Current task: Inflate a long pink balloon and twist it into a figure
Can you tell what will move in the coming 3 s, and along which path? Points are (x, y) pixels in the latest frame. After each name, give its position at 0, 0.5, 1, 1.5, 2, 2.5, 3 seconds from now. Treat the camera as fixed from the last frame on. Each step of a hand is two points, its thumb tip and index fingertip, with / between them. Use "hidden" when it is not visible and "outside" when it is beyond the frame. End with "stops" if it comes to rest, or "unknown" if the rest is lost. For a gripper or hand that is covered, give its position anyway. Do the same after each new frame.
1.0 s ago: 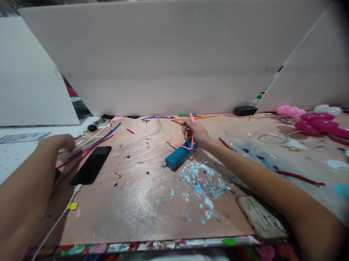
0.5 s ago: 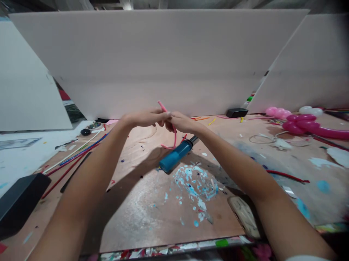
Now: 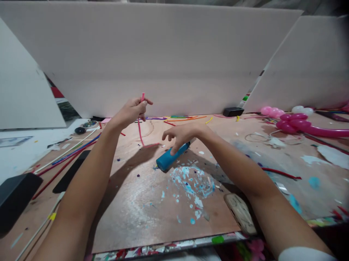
long pink balloon: (140, 133) (131, 140) (147, 135) (144, 138) (143, 141) stops
blue hand pump: (172, 156) (175, 126) (175, 117) (162, 128) (156, 136) (152, 136) (152, 136)
left hand: (149, 101)/(152, 105) (153, 112)/(151, 116) (156, 104)/(154, 108) (159, 108)/(156, 113) (152, 119)/(153, 123) (151, 117)/(152, 122) (150, 117)/(150, 122)
right hand: (172, 154)/(163, 141) (178, 137)/(174, 129) (168, 123)/(162, 107) (171, 124)/(159, 124) (170, 143)/(149, 140) (181, 147)/(185, 143) (180, 162)/(187, 158)

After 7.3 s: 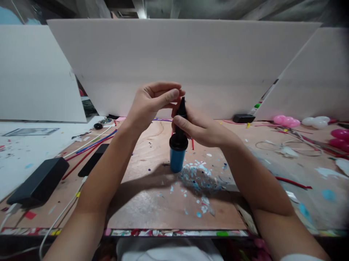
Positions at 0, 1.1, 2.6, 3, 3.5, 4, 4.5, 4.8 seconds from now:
long pink balloon: (173, 130) (182, 99) (197, 95) (197, 93) (194, 91) stops
blue hand pump: (178, 144) (182, 158) (188, 162) stops
left hand: (180, 89)/(183, 88) (184, 97)/(186, 95) (190, 106)/(196, 99) (189, 107)/(193, 103) (188, 107)/(189, 101) stops
right hand: (171, 117)/(173, 122) (181, 120)/(185, 126) (200, 108)/(204, 108) (192, 111)/(207, 108) (212, 111)/(229, 99) (211, 117)/(225, 100) (203, 116)/(201, 105) (192, 108)/(197, 103)

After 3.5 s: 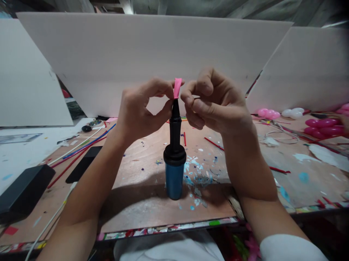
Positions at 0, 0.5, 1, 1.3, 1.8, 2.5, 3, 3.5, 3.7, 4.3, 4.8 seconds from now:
long pink balloon: (178, 87) (177, 87) (176, 87) (176, 87) (175, 88) (180, 93) (179, 96) (180, 96) (181, 96) (179, 96) (181, 99)
left hand: (173, 103)/(174, 97) (174, 102)/(174, 96) (173, 103)/(174, 97) (173, 104)/(175, 97) (172, 102)/(176, 97) (173, 108)/(180, 107) (173, 110)/(178, 107) stops
right hand: (193, 105)/(210, 93) (194, 111)/(207, 94) (186, 111)/(185, 101) (176, 104)/(182, 99) (184, 97)/(178, 99) (187, 107)/(181, 109) (185, 111)/(187, 108) (186, 113)/(185, 110) stops

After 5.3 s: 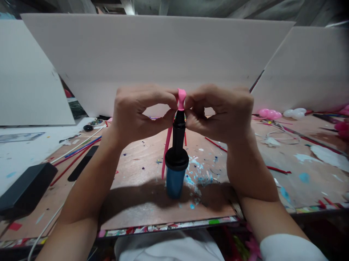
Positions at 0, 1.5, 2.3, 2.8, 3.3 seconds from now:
long pink balloon: (182, 99) (186, 110) (178, 101) (164, 100) hidden
blue hand pump: (177, 161) (177, 166) (175, 156) (168, 153) (150, 113)
left hand: (174, 107)/(179, 110) (172, 122)/(184, 123) (184, 116)/(172, 115) (168, 101)/(170, 110) (127, 102)/(124, 102)
right hand: (187, 112)/(182, 112) (196, 123)/(192, 129) (187, 122)/(186, 122) (173, 131)/(174, 135) (164, 136)/(152, 106)

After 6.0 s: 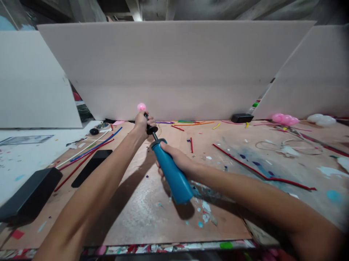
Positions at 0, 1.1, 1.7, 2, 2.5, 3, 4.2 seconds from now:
long pink balloon: (142, 108) (128, 97) (112, 101) (93, 90) (95, 87) (89, 79) (129, 99)
blue hand pump: (169, 167) (153, 167) (172, 187) (161, 184) (163, 180) (155, 172) (207, 143)
left hand: (149, 113)/(146, 115) (135, 112)/(134, 113) (135, 110)/(134, 111) (124, 103)/(124, 105) (131, 108)/(130, 109) (131, 116)/(131, 118) (161, 143)/(158, 153)
right hand: (158, 144)/(155, 161) (153, 143)/(145, 165) (156, 153)/(153, 172) (146, 148)/(144, 167) (148, 147)/(145, 168) (151, 148)/(150, 166) (171, 129)/(171, 129)

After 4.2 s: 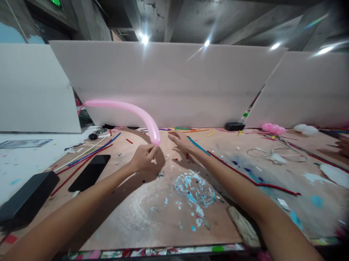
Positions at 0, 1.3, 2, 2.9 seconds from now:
long pink balloon: (130, 107) (183, 87) stops
left hand: (158, 148)/(155, 158) (155, 163)/(150, 170) stops
right hand: (168, 135)/(168, 135) (159, 147)/(156, 142) (158, 151)/(155, 145) (158, 151)/(155, 146)

